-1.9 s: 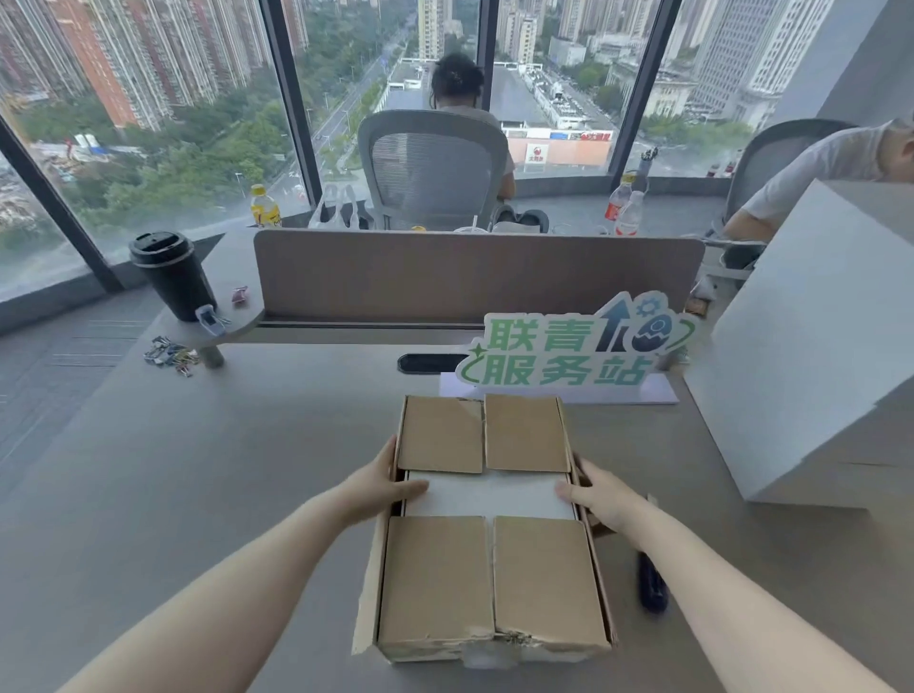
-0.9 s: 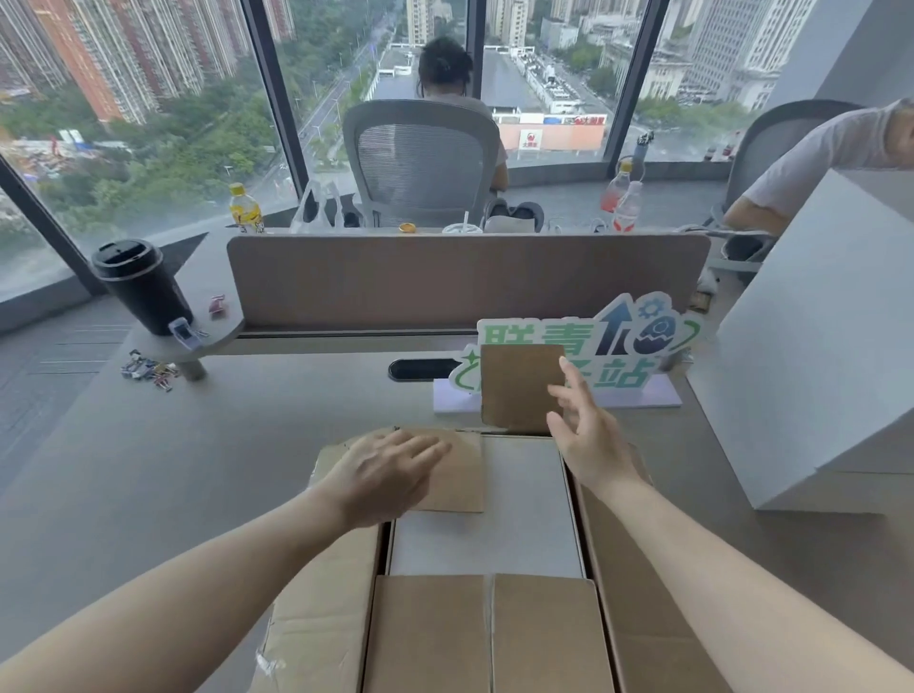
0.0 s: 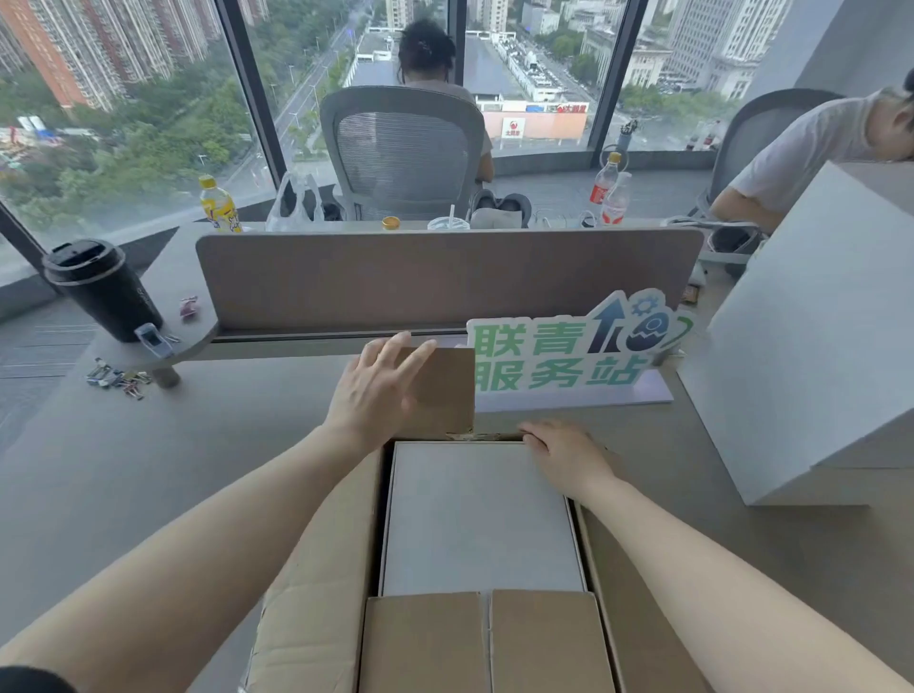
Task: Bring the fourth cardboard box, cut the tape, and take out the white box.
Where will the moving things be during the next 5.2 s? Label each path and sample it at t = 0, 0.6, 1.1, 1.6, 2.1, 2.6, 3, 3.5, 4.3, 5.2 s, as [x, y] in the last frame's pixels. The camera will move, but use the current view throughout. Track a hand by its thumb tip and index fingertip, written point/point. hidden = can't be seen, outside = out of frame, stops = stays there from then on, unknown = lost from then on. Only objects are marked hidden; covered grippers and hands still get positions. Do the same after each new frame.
brown cardboard box: [478, 572] [483, 590] [472, 619] outside outside outside outside outside stops
white box: [480, 543] [480, 543] [480, 543] [480, 543] [480, 543] [480, 543] [484, 568] [475, 569] [478, 553] outside
left hand: [407, 397]/[424, 348] [432, 431]/[428, 442] [448, 541]/[421, 561] outside outside outside [415, 596]/[404, 590] [424, 588]/[395, 584] [387, 546]/[380, 567] outside
right hand: [530, 434]/[521, 428] [531, 434]/[524, 426] [536, 555]/[561, 580] [578, 680]/outside outside/[546, 672] outside/[559, 687] [574, 615]/[570, 625] [550, 603]/[558, 576] [588, 547]/[603, 569] outside

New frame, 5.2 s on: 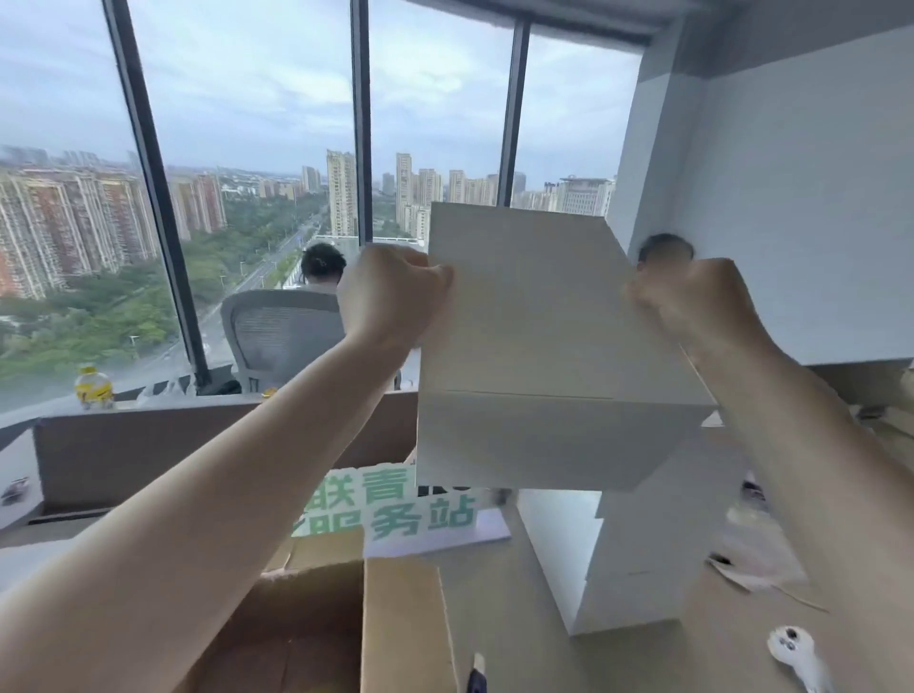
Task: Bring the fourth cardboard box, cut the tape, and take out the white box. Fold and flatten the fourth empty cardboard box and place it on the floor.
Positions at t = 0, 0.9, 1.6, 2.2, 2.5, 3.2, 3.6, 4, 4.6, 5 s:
brown cardboard box: [321, 629] [321, 629] [321, 629] outside outside outside outside outside outside outside
white box: [550, 350] [667, 351] [622, 331] stops
left hand: [434, 273]/[431, 280] [603, 277]/[597, 289] [348, 545]/[356, 544] outside outside outside outside outside outside outside
right hand: [627, 293]/[640, 291] [722, 290]/[719, 302] [426, 508]/[413, 510] outside outside outside outside outside outside outside

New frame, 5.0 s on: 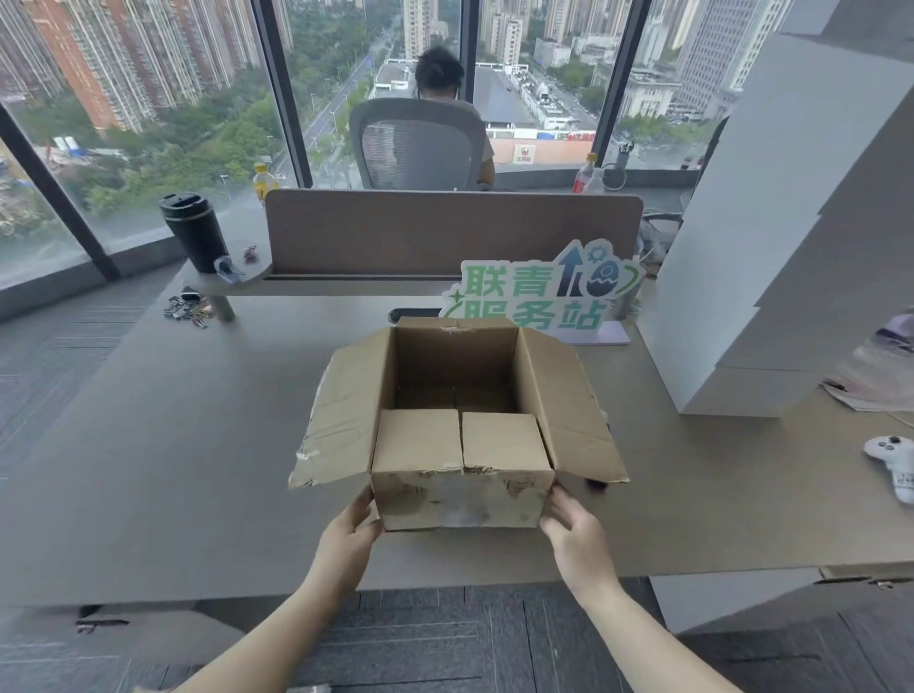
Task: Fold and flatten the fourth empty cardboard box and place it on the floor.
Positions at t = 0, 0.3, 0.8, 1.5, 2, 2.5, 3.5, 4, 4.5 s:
brown cardboard box: [457, 426] [457, 405] [459, 408] [455, 415] [448, 427] [444, 442] [445, 451] [441, 441] [442, 430]
blue utility knife: [597, 484] [597, 484] [597, 484] [597, 484] [597, 484] [597, 484] [568, 362] [455, 321] [450, 318]
left hand: [384, 521]/[378, 482] [382, 435]/[382, 392] [376, 374]/[379, 340] [369, 351]/[369, 384] [389, 385]/[379, 377] [391, 395]/[363, 367] [416, 359]/[399, 332] [415, 349]/[401, 336] [415, 351]/[401, 340]
right hand: [542, 518]/[548, 484] [558, 424]/[549, 393] [550, 365]/[554, 345] [543, 373]/[535, 365] [506, 387]/[524, 371] [512, 393]/[528, 388] [562, 362]/[553, 355] [444, 325]/[446, 333] [442, 328]/[452, 328]

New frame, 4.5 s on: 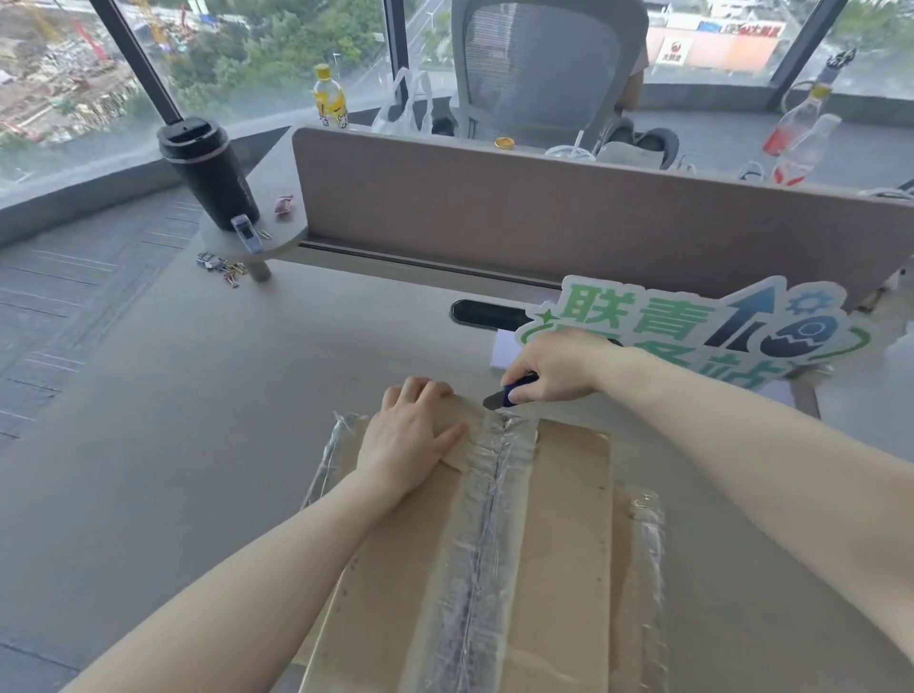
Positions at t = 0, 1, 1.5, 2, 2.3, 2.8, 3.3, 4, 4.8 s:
brown cardboard box: [478, 557] [478, 559] [466, 581] [449, 577] [446, 575] [449, 580] [456, 587] [443, 639] [419, 622]
blue utility knife: [526, 383] [636, 398] [540, 541] [494, 528] [475, 551] outside outside outside outside
left hand: [464, 419]/[449, 391] [467, 417]/[445, 388] [437, 450]/[441, 399] [432, 498]/[434, 439] [434, 498]/[438, 439] [429, 497]/[441, 442] [431, 495]/[440, 443] [432, 603]/[462, 530] [407, 643]/[449, 583]
right hand: [511, 393]/[526, 400] [583, 390]/[582, 395] [537, 460]/[542, 478] [516, 457]/[506, 470] [502, 473]/[493, 484] [486, 601]/[471, 609] outside outside outside

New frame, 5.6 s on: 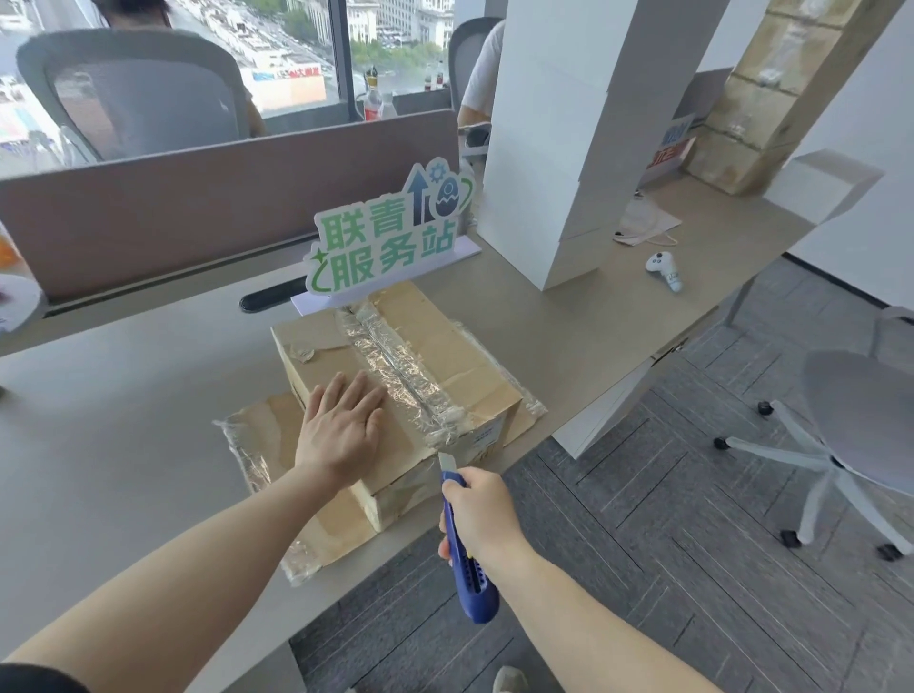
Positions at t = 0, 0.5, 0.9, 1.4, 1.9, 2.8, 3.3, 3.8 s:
brown cardboard box: [388, 412] [396, 406] [399, 395] [396, 394] [406, 397] [408, 357] [409, 376] [413, 399]
blue utility knife: [466, 543] [554, 360] [543, 334] [538, 331] stops
left hand: [375, 404]/[381, 382] [348, 346]/[334, 325] [337, 319]/[320, 307] [330, 312]/[312, 305] [314, 305]/[322, 305] [242, 245]/[282, 287] [248, 321]/[239, 301] [330, 383]/[313, 373]
right hand: [452, 490]/[448, 503] [541, 335]/[542, 342] [528, 327]/[528, 332] [522, 317]/[522, 317] [362, 291]/[356, 303] [407, 202]/[411, 246] [439, 237]/[429, 231] [421, 342]/[429, 312]

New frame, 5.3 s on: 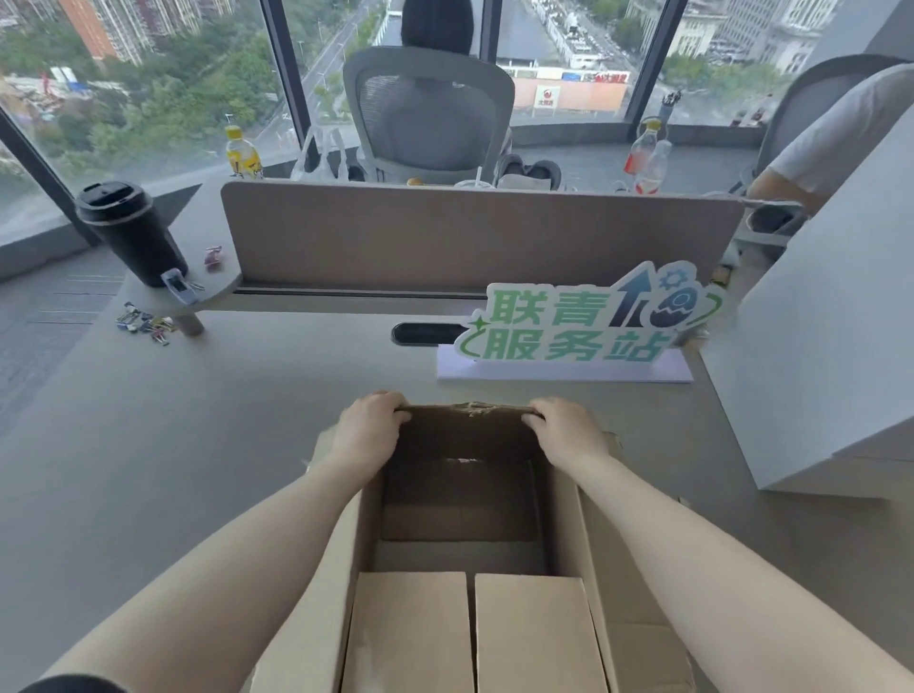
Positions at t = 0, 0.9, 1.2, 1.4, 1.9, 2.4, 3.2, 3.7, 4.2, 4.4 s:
brown cardboard box: [468, 550] [465, 599] outside outside [475, 621] [479, 656] [483, 624] [476, 649] outside outside
left hand: [398, 407]/[405, 411] [430, 612]/[430, 566] [436, 666]/outside outside outside outside [383, 671]/[370, 643] [290, 641]/[358, 608] [97, 684]/[267, 607] [34, 670]/[262, 610]
right hand: [528, 412]/[534, 421] [516, 596]/[516, 577] [551, 655]/outside outside outside outside [620, 677]/outside outside outside outside

